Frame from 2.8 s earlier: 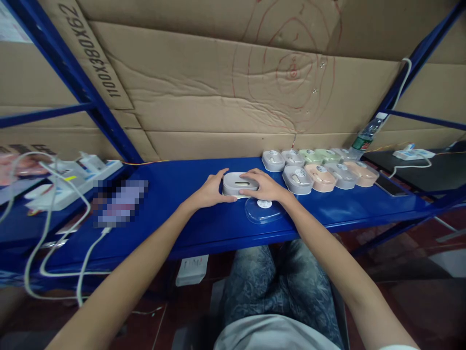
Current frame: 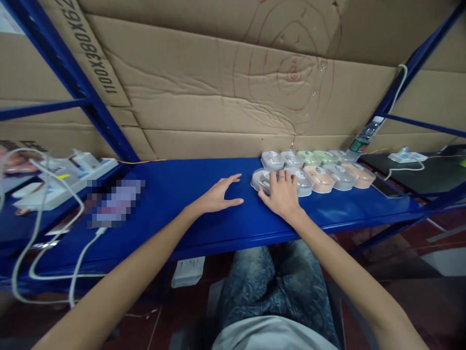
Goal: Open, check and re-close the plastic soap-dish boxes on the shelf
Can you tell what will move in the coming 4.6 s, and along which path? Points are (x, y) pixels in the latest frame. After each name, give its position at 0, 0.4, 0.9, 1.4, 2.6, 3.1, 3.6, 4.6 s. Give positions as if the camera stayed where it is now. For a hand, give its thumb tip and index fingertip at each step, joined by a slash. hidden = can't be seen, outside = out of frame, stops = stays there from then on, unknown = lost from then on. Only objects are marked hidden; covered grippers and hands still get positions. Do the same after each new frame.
gray soap dish: (264, 181) (270, 179) (274, 181) (271, 178) (183, 187) (153, 175) (155, 171) (159, 165)
clear soap dish lid: (264, 177) (271, 175) (274, 177) (271, 175) (184, 182) (154, 170) (156, 167) (159, 161)
gray lidded soap box: (302, 182) (302, 182) (302, 182) (308, 181) (219, 194) (187, 179) (188, 173) (189, 163)
peach lidded soap box: (319, 179) (319, 179) (319, 179) (319, 179) (248, 193) (213, 182) (208, 172) (212, 163)
gray lidded soap box: (339, 177) (339, 177) (339, 177) (339, 176) (272, 190) (239, 185) (232, 173) (233, 163)
peach lidded soap box: (359, 175) (359, 175) (359, 175) (362, 176) (299, 186) (266, 179) (254, 167) (254, 162)
left hand: (244, 202)/(243, 175) (244, 200)/(244, 180) (246, 199)/(244, 179) (305, 205)/(308, 177) (218, 205)/(218, 192) (194, 184)/(190, 170) unknown
right hand: (259, 187)/(267, 178) (258, 178)/(269, 170) (276, 185)/(289, 169) (335, 176)/(341, 164) (267, 198)/(286, 179) (232, 198)/(251, 175) (227, 182)/(244, 164) (259, 162)/(268, 147)

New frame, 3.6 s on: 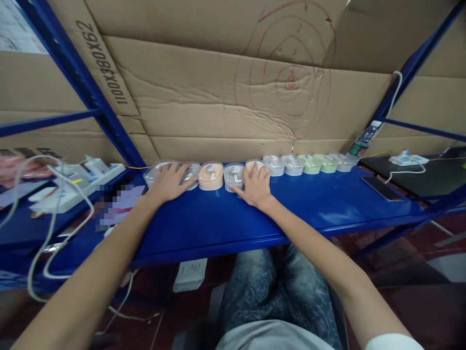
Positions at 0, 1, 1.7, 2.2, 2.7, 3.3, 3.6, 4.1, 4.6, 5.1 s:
gray lidded soap box: (191, 177) (192, 167) stops
gray lidded soap box: (233, 177) (234, 167) stops
gray soap dish: (341, 161) (341, 161) (338, 161) (344, 167) (340, 176) (272, 199) (272, 199) (268, 198) stops
clear soap dish lid: (341, 157) (341, 157) (338, 158) (345, 164) (340, 172) (269, 195) (270, 196) (285, 182) (295, 184) (297, 183)
right hand: (228, 185)/(245, 168) (259, 166)/(268, 151) (327, 170)/(338, 159) (333, 172)/(348, 164) (331, 178)/(346, 171) (270, 215)/(264, 189) (273, 212)/(267, 187) (286, 191)/(285, 176) (293, 191)/(300, 178) (301, 189)/(299, 179)

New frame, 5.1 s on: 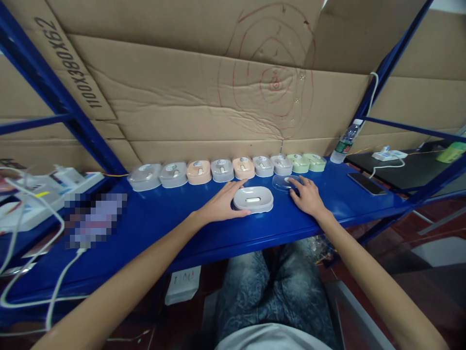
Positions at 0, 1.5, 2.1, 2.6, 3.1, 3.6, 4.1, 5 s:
gray soap dish: (253, 199) (287, 186) (288, 197) (288, 196) (281, 187) (253, 197) stops
white soap dish base: hidden (256, 201) (250, 198) (249, 197) (252, 199) (250, 210) hidden hidden
right hand: (291, 189)/(289, 179) (291, 188)/(291, 179) (291, 207)/(289, 189) (291, 207)/(290, 184) (286, 197)/(288, 182) (257, 210)/(256, 188) (256, 210)/(254, 186) (283, 191)/(284, 176)

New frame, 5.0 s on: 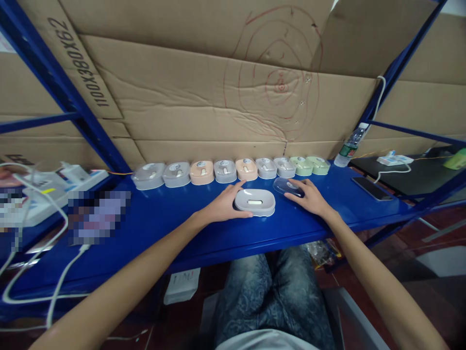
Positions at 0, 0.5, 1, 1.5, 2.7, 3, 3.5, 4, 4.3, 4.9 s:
gray soap dish: (255, 202) (253, 202) (252, 202) (252, 202) (276, 199) (321, 192) (343, 187) (336, 184) (344, 187) (344, 187)
clear soap dish lid: (289, 187) (254, 197) (253, 198) (253, 198) (276, 195) (322, 187) (342, 183) (337, 180) (345, 183) (345, 183)
right hand: (286, 194)/(287, 179) (253, 212)/(251, 187) (253, 213)/(250, 189) (253, 215)/(248, 191) (276, 208)/(279, 185) (321, 198)/(332, 183) (337, 192)/(352, 181) (330, 183)/(349, 167) (315, 171)/(323, 156) (316, 171)/(322, 160)

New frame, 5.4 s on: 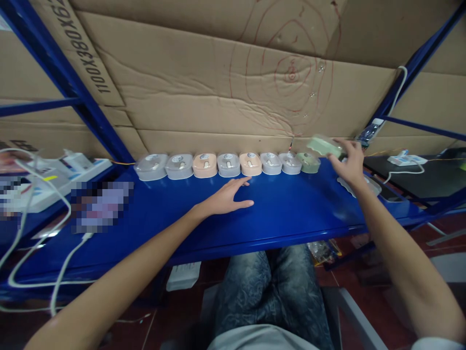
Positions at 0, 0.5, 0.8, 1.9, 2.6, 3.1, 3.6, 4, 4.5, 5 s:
green soap dish: (325, 147) (255, 200) (257, 200) (256, 199) (255, 200) (266, 189) (301, 200) stops
clear soap dish lid: (326, 142) (255, 196) (257, 196) (289, 183) stops
left hand: (253, 203)/(254, 178) (254, 215)/(258, 177) (257, 218)/(258, 179) (249, 216)/(255, 180) (250, 215)/(255, 181) (251, 216)/(252, 175) (249, 213)/(251, 175) (248, 213)/(251, 174) (246, 213)/(249, 181) (245, 214)/(249, 189)
right hand: (329, 155)/(332, 142) (266, 216)/(257, 192) (263, 217)/(256, 188) (291, 192)/(288, 174) (256, 216)/(251, 190) (269, 199)/(268, 181) (301, 210)/(302, 187) (300, 214)/(299, 187) (301, 212)/(302, 186) (302, 212)/(304, 186)

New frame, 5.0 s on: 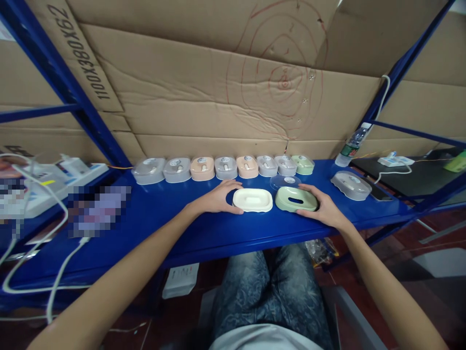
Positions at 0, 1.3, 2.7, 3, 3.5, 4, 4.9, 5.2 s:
green soap dish: (296, 199) (257, 200) stops
clear soap dish lid: (286, 181) (286, 181) (286, 181) (286, 181) (286, 181) (283, 182) (259, 193) (256, 197)
white soap dish base: (253, 199) (255, 214) (255, 216) (255, 216) hidden hidden hidden hidden
left hand: (243, 215)/(246, 191) (249, 220)/(251, 193) (249, 219)/(251, 194) (250, 219)/(252, 194) (250, 220)/(251, 193) (251, 220)/(253, 193) (253, 216)/(251, 180) (253, 216)/(252, 183)
right hand: (297, 212)/(299, 187) (259, 214)/(259, 188) (258, 217)/(258, 195) (257, 217)/(258, 193) (256, 220)/(255, 194) (281, 189)/(278, 176) (260, 204)/(258, 182) (255, 210)/(253, 189)

